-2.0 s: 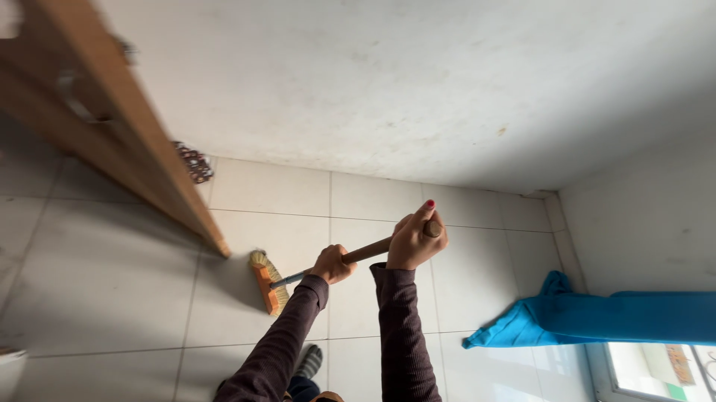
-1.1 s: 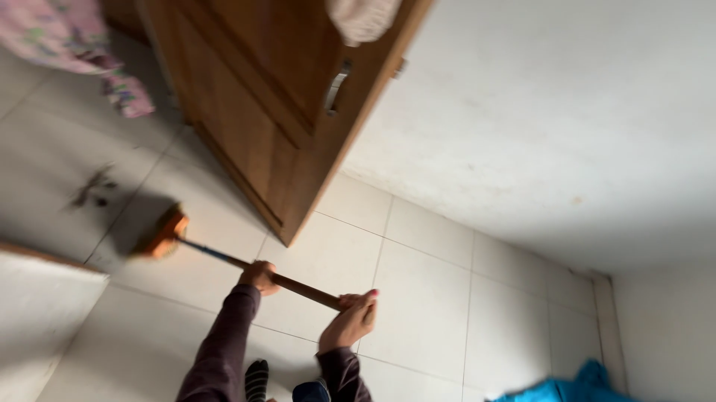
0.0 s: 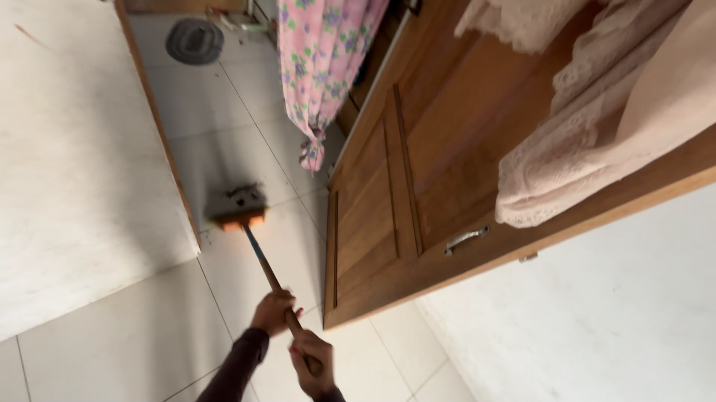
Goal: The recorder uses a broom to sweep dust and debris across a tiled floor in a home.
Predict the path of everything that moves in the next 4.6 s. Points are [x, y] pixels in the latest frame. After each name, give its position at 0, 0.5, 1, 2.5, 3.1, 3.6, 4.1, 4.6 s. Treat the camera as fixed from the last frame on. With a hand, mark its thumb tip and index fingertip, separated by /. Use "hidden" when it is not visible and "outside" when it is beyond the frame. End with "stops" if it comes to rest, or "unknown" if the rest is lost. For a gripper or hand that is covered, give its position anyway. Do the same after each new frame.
orange broom with wooden handle: [266, 268] [265, 276] [265, 229] [294, 163] [335, 166] [325, 148] [325, 126] [281, 151]
left hand: [301, 310]/[288, 310] [294, 309]/[287, 315] [302, 272]/[285, 271] [307, 203]/[305, 204] [353, 208]/[350, 209] [335, 198]/[334, 198] [345, 172]/[341, 173] [304, 192]/[301, 193]
right hand: [295, 351]/[298, 357] [288, 347]/[288, 354] [298, 284]/[298, 288] [324, 187]/[330, 190] [378, 163]/[379, 173] [358, 149]/[363, 158] [386, 118]/[386, 132] [337, 155]/[341, 162]

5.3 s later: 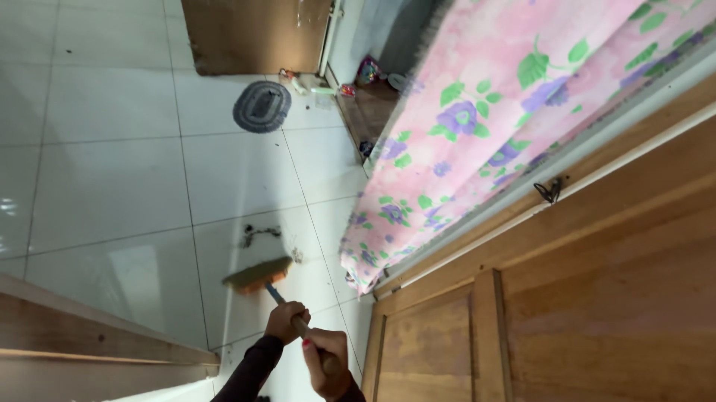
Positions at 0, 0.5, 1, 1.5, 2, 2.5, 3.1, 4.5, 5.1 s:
orange broom with wooden handle: [280, 300] [265, 281] [270, 275] [269, 250] [262, 163] [284, 124] [317, 77] [251, 38] outside
left hand: [308, 311]/[301, 317] [294, 289]/[289, 294] [293, 266]/[289, 268] [288, 244]/[281, 248] [278, 181]/[273, 186] [297, 148]/[293, 155] [347, 110]/[346, 114] [276, 79]/[269, 84] outside
right hand: [308, 347]/[313, 360] [287, 300]/[297, 318] [282, 262]/[296, 278] [274, 201]/[290, 219] [255, 84]/[262, 104] [294, 46]/[299, 60] [363, 9]/[365, 31] outside outside

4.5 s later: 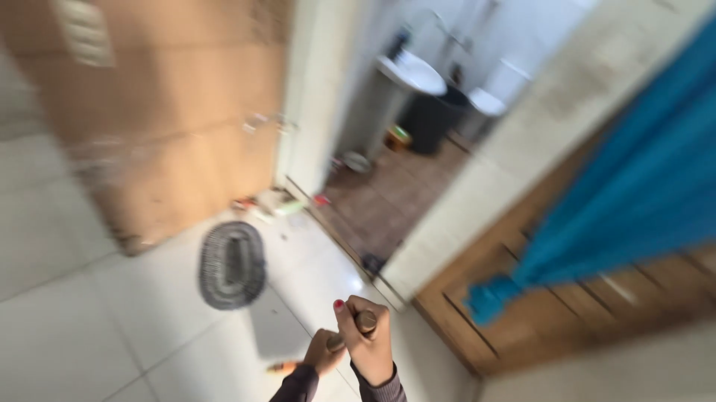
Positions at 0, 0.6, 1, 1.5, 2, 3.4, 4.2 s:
orange broom with wooden handle: [331, 345] outside outside outside outside outside outside
left hand: [347, 343]/[338, 352] [72, 278]/[59, 293] outside outside outside outside outside
right hand: [339, 304]/[350, 328] outside outside outside outside outside outside

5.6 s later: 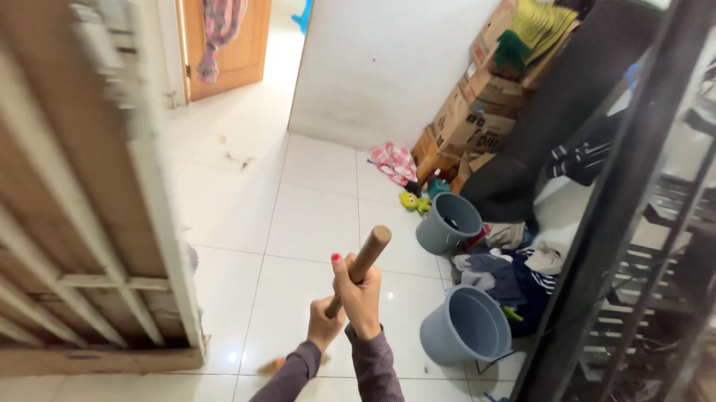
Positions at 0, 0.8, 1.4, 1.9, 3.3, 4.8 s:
orange broom with wooden handle: [333, 309] [311, 152] [322, 79] [310, 43] [279, 54] [249, 45]
left hand: [342, 303]/[337, 313] [319, 171]/[314, 176] [330, 108]/[324, 108] [316, 72]/[312, 72] [274, 70]/[276, 74] [239, 65]/[241, 69]
right hand: [334, 258]/[344, 286] [341, 94]/[345, 111] [344, 41]/[350, 45] outside/[331, 9] [285, 2]/[288, 8] outside

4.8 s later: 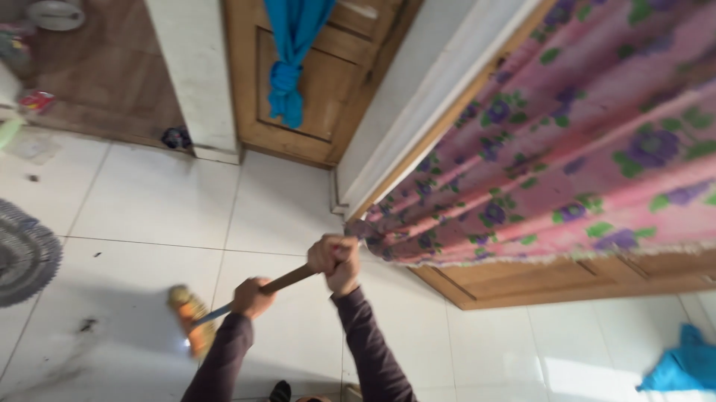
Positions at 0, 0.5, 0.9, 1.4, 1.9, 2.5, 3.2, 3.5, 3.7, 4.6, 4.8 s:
orange broom with wooden handle: [241, 303] [292, 251] [291, 210] [171, 241] [289, 125] [161, 196] [108, 106] [37, 143] outside outside outside
left hand: [275, 285]/[271, 292] [332, 245]/[327, 253] [314, 224]/[316, 219] [228, 233]/[226, 240] [315, 145]/[314, 138] [202, 199]/[203, 200] [157, 124]/[156, 124] [108, 138]/[109, 142] [75, 105]/[74, 107] [47, 147]/[45, 149] outside
right hand: [332, 253]/[333, 269] [417, 203]/[407, 225] [307, 191]/[309, 196] [272, 147]/[276, 167] [294, 94]/[298, 103] [223, 88]/[233, 108] [56, 35]/[83, 51] outside outside outside outside

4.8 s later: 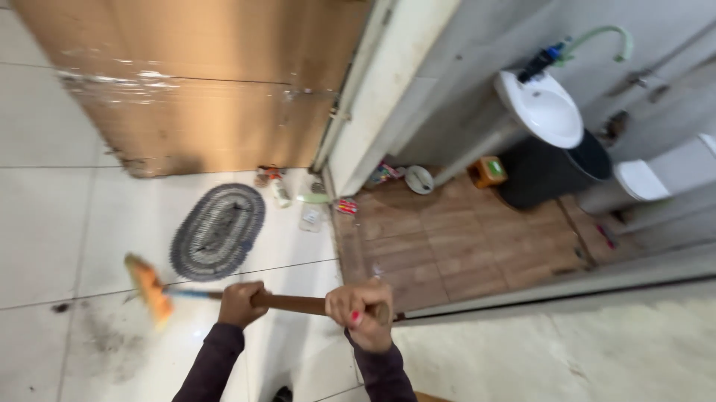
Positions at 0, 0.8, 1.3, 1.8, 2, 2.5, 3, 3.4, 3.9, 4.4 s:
orange broom with wooden handle: [224, 296] [243, 239] [311, 271] [272, 239] [231, 271] [280, 208] [219, 198] [256, 129] [125, 120] [118, 114]
gray oval woven mat: [218, 231] [237, 230] [306, 270] [307, 278] stops
left hand: [263, 292]/[259, 294] [277, 256]/[269, 254] [340, 284]/[337, 277] [299, 259]/[292, 252] [277, 278]/[273, 269] [305, 231]/[297, 234] [264, 220]/[258, 219] [282, 163]/[274, 155] [178, 154]/[176, 153] [165, 135]/[166, 141]
right hand: [349, 307]/[360, 317] [273, 262]/[284, 272] [360, 270]/[367, 277] [292, 276]/[304, 283] [309, 249]/[313, 265] [281, 244]/[299, 249] [316, 153]/[318, 177] [230, 46]/[249, 65] [169, 57]/[186, 84] [118, 34]/[136, 57]

